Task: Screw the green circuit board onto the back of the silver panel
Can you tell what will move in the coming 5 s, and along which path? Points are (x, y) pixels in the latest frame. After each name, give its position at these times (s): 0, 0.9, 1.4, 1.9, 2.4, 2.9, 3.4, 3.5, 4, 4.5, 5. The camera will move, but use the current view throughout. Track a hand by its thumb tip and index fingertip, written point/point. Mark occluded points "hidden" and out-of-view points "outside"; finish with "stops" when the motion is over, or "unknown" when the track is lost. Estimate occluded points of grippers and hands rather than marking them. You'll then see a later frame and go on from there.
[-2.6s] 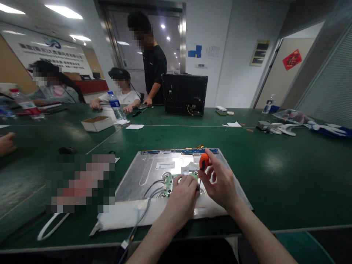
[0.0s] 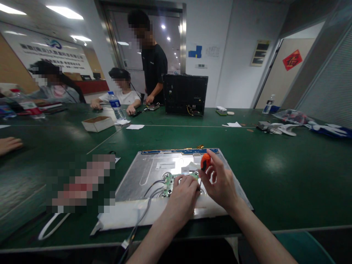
orange-handled screwdriver: (205, 164) (208, 164) (213, 163) (214, 173) (219, 188) (235, 179) (239, 169) (241, 170) (247, 166) (265, 179) (265, 174)
silver panel with green circuit board: (178, 184) (178, 184) (178, 184) (176, 182) (175, 184) (197, 182) (220, 177) (222, 177) (227, 174) (232, 172) (235, 172)
left hand: (197, 190)/(200, 190) (195, 191)/(200, 193) (190, 187)/(197, 182) (137, 183)/(135, 179) (127, 191)/(122, 185) (147, 193)/(148, 185) (182, 201)/(177, 181) (184, 200)/(178, 181) (195, 197)/(186, 177) (203, 193)/(193, 174) (205, 191)/(195, 173)
right hand: (202, 171)/(207, 151) (204, 171)/(210, 151) (209, 169)/(216, 151) (213, 176)/(213, 177) (217, 189)/(213, 185) (232, 180)/(232, 182) (231, 168)/(234, 170) (235, 168)/(236, 171) (246, 167)/(245, 167) (257, 179)/(259, 182) (262, 176)/(261, 175)

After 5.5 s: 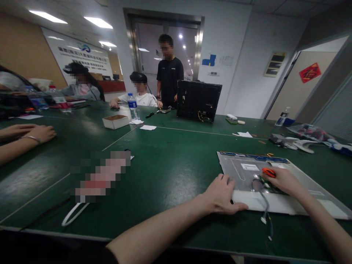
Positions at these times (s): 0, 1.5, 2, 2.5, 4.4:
orange-handled screwdriver: (269, 173) hidden hidden (277, 178) (265, 179)
silver panel with green circuit board: (271, 182) (277, 177) (280, 178) (283, 180) (306, 183)
left hand: (249, 209)/(235, 185) (262, 212)/(250, 182) (265, 213)/(252, 183) (267, 214)/(250, 183) (245, 196)/(241, 189)

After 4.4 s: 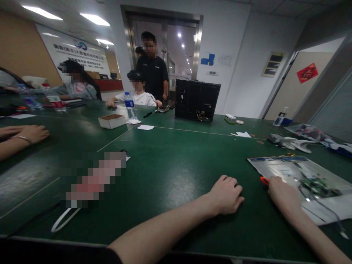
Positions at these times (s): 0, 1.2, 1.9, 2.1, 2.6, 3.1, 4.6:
orange-handled screwdriver: (265, 181) (291, 189) (274, 223) (270, 224) (264, 211) (236, 187) (197, 173)
silver panel with green circuit board: (308, 186) (229, 199) (207, 199) stops
left hand: (245, 200)/(240, 193) (195, 184)/(197, 172) (184, 189)/(184, 178) (184, 197)/(184, 182) (180, 201)/(182, 183) (180, 195)/(182, 201) (189, 179)/(189, 182)
right hand: (273, 186)/(270, 187) (287, 189)/(283, 184) (275, 222)/(271, 212) (272, 226)/(267, 214) (263, 213)/(252, 200) (233, 192)/(225, 177) (200, 176)/(195, 177)

